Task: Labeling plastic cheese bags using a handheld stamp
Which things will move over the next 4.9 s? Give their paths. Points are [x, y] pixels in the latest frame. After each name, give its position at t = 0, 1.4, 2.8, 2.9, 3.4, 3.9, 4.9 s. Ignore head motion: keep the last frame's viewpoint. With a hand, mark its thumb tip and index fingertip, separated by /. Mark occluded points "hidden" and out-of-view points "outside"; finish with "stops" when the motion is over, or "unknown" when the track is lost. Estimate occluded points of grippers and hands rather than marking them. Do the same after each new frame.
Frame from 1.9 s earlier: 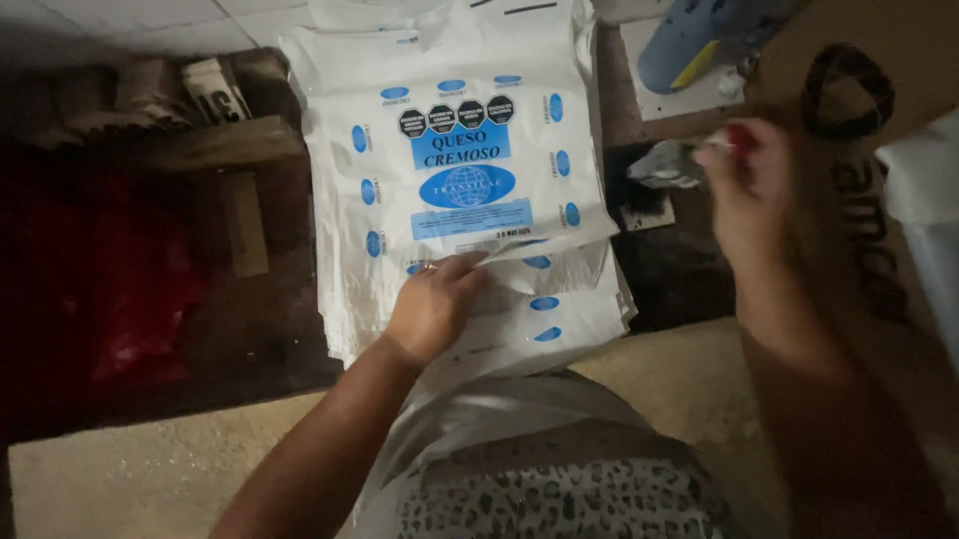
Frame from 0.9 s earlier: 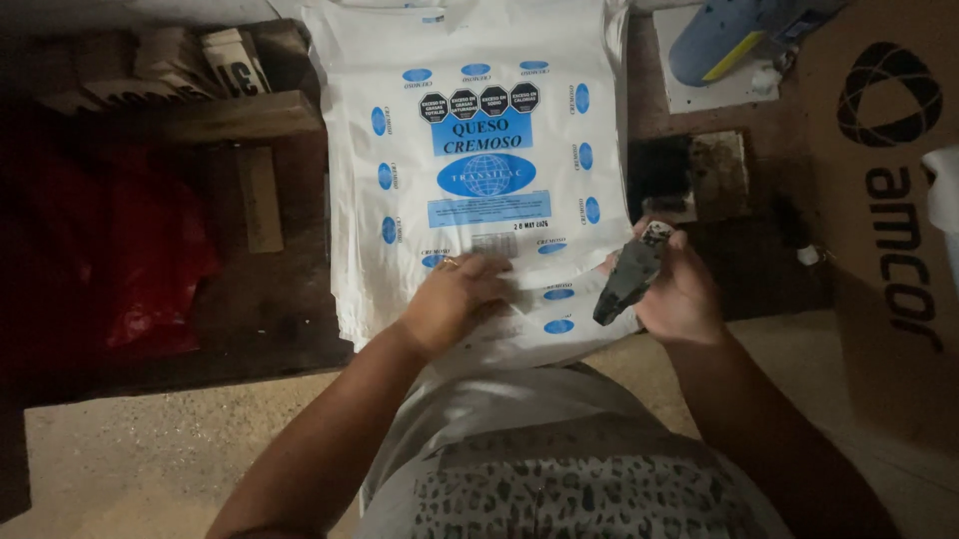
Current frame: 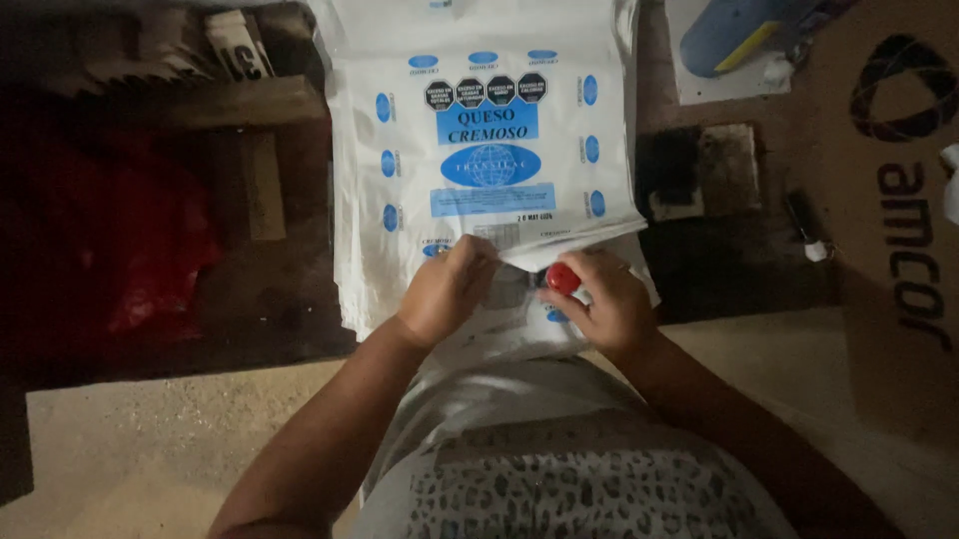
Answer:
metal date stamp with red knob: [554, 277] [630, 324] [610, 312] [606, 313] [536, 277] [595, 244] [591, 265]
left hand: [487, 277]/[491, 265] [490, 304]/[497, 294] [488, 268]/[488, 268] [483, 263]/[485, 263] [483, 274]/[487, 261] [503, 317]/[495, 289] [481, 251]/[482, 249]
right hand: [542, 296]/[556, 258] [669, 289]/[636, 292] [642, 273]/[602, 267] [638, 274]/[598, 267] [522, 292]/[541, 256] [621, 230]/[644, 203] [590, 276]/[619, 235]

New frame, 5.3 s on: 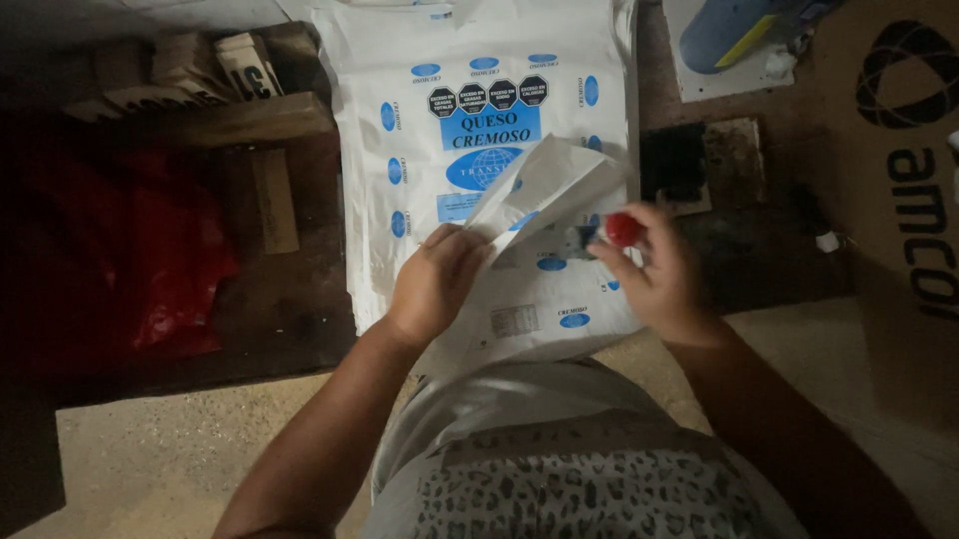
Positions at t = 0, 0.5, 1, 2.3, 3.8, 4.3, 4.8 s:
metal date stamp with red knob: [602, 235] [579, 202] [635, 228] [588, 243] [560, 250] [750, 168] [714, 136]
left hand: [485, 251]/[485, 248] [478, 285]/[508, 256] [497, 286]/[493, 283] [492, 254]/[469, 251] [489, 288]/[491, 274] [500, 343]/[503, 270] [504, 314]/[507, 304]
right hand: [590, 251]/[616, 213] [576, 205]/[601, 166] [663, 211]/[688, 184] [584, 257]/[605, 217] [555, 260]/[563, 226] [791, 173]/[831, 140] [715, 140]/[740, 107]

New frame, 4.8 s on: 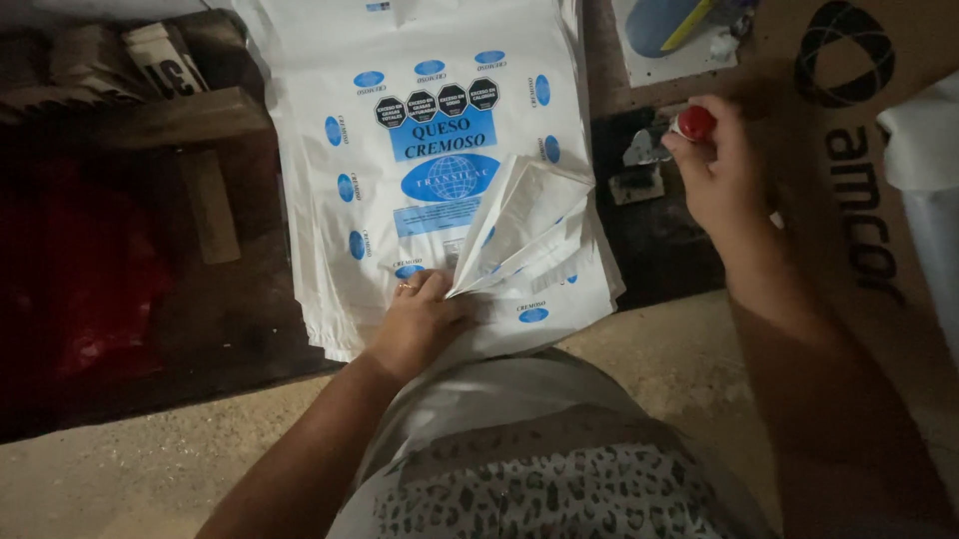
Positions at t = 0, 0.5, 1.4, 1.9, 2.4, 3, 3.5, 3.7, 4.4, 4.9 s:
metal date stamp with red knob: [668, 136] [666, 128] [621, 282] [586, 254] [539, 291] [559, 271] [504, 260] [585, 225] [661, 255] [534, 276]
left hand: [476, 323]/[477, 313] [478, 336]/[486, 296] [442, 287]/[434, 275] [438, 294]/[450, 276] [464, 298]/[453, 277] [476, 312]/[451, 265] [442, 283]/[433, 250] [443, 292]/[454, 289] [462, 309]/[466, 297] [445, 280]/[440, 273]
right hand: [670, 140]/[691, 107] [680, 124]/[709, 90] [653, 280]/[668, 243] [610, 262]/[635, 218] [580, 229]/[581, 206] [551, 288]/[571, 239] [501, 280]/[513, 241] [605, 222]/[630, 187] [711, 248]/[720, 217] [537, 289]/[553, 245]

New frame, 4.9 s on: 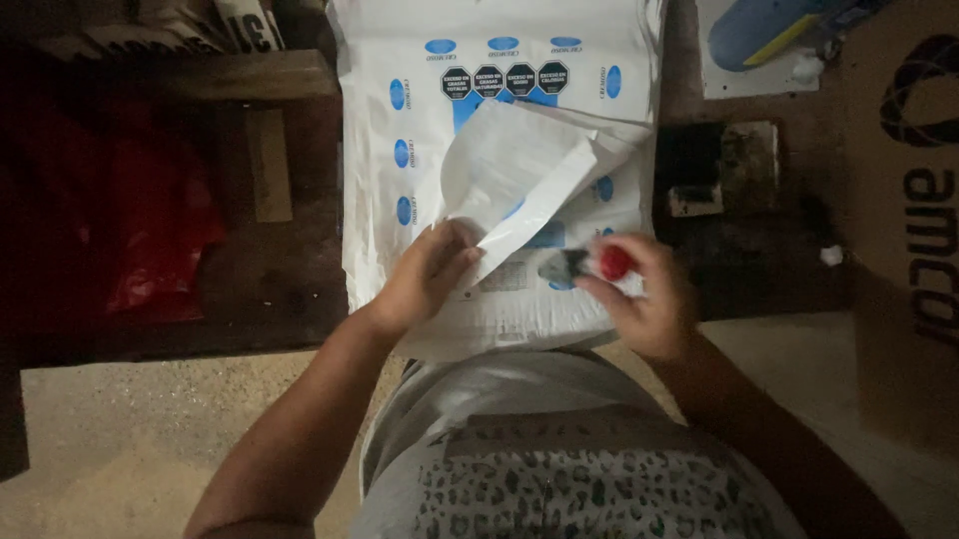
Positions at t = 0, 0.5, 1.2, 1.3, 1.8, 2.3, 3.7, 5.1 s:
metal date stamp with red knob: [581, 265] [619, 215] [682, 282] [684, 290] [595, 264] [643, 251] [652, 279] [644, 256]
left hand: [487, 259]/[483, 252] [504, 303]/[509, 286] [504, 296]/[514, 281] [503, 286]/[510, 274] [498, 268]/[489, 253] [492, 254]/[519, 242] [546, 285]/[545, 202] [526, 274]/[551, 208]
right hand: [582, 280]/[607, 236] [641, 205]/[666, 175] [724, 282]/[748, 243] [729, 290]/[741, 251] [577, 282]/[604, 240] [668, 223]/[652, 195] [684, 229]/[637, 212] [677, 207]/[636, 222]

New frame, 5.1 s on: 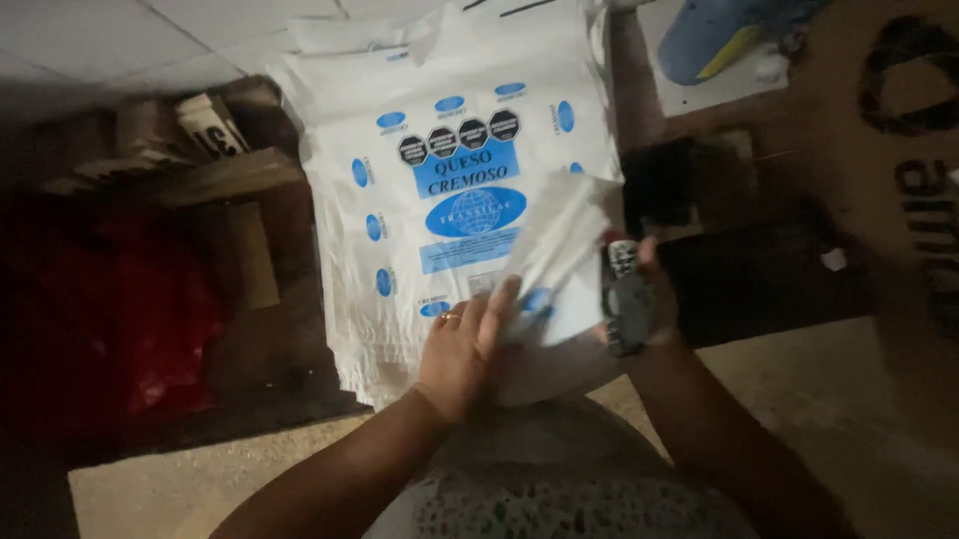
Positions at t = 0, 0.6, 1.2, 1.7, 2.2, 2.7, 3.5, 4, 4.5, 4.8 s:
metal date stamp with red knob: [626, 295] [752, 179] [690, 182] [719, 212] [551, 270] [601, 235] [589, 285] [543, 255] [640, 253] [633, 258]
white printed plastic cheese bags: [468, 202] [460, 110] [448, 142] [457, 192] [452, 184] [453, 188] [457, 187] [456, 186] [458, 195] [457, 195]
left hand: [504, 335]/[513, 272] [398, 101]/[415, 2] [427, 363]/[433, 322] [394, 288]/[406, 296] [443, 297]/[451, 249] [446, 338]/[446, 329] [362, 213]/[354, 196] [468, 332]/[468, 325] [460, 295]/[430, 312] [446, 313]/[465, 303]
right hand: [652, 240]/[611, 263] [743, 179]/[786, 138] [689, 196]/[711, 161] [772, 212]/[811, 171] [541, 288]/[558, 246] [618, 243]/[650, 200] [589, 303]/[620, 254] [536, 263]/[554, 223] [681, 258]/[710, 217] [676, 265]/[706, 223]

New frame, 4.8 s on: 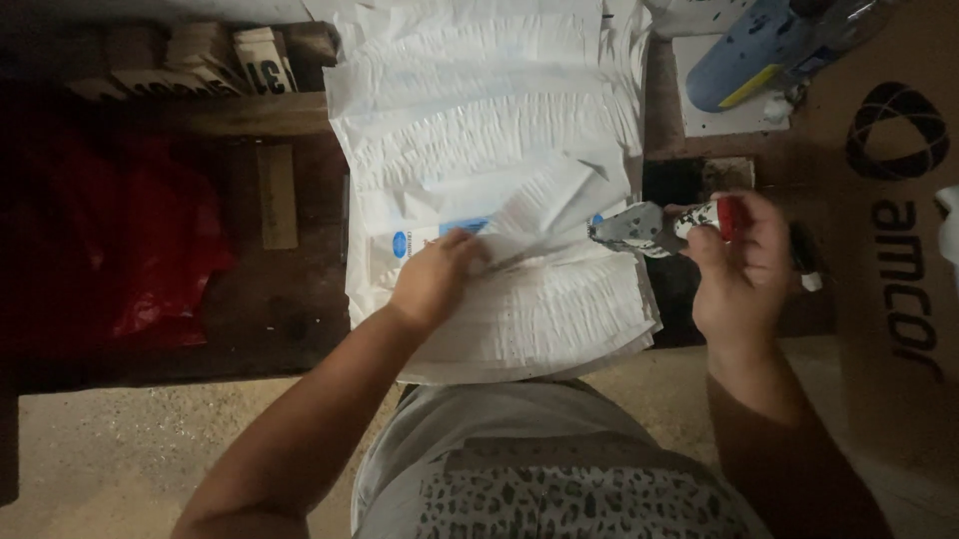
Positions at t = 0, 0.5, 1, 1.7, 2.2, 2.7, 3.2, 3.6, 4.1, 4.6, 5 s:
metal date stamp with red knob: [659, 225] [559, 244] [641, 211] [661, 221] [565, 228] [607, 189] [642, 205] [599, 205] [549, 231] [631, 179] [725, 175]
left hand: [465, 266]/[485, 260] [453, 191]/[461, 95] [488, 276]/[481, 274] [486, 249]/[488, 238] [498, 294]/[489, 192] [505, 308]/[514, 267] [500, 268]/[479, 258] [479, 256]/[493, 251] [498, 254]/[474, 169] [476, 283]/[476, 272] [457, 260]/[461, 257]
right hand: [698, 232]/[729, 199] [542, 253]/[564, 217] [668, 204]/[700, 179] [691, 218]/[724, 194] [552, 240]/[570, 210] [622, 180]/[651, 153] [681, 198]/[710, 173] [609, 210]/[636, 177] [537, 246]/[557, 206] [654, 174]/[685, 148] [732, 179]/[754, 151]

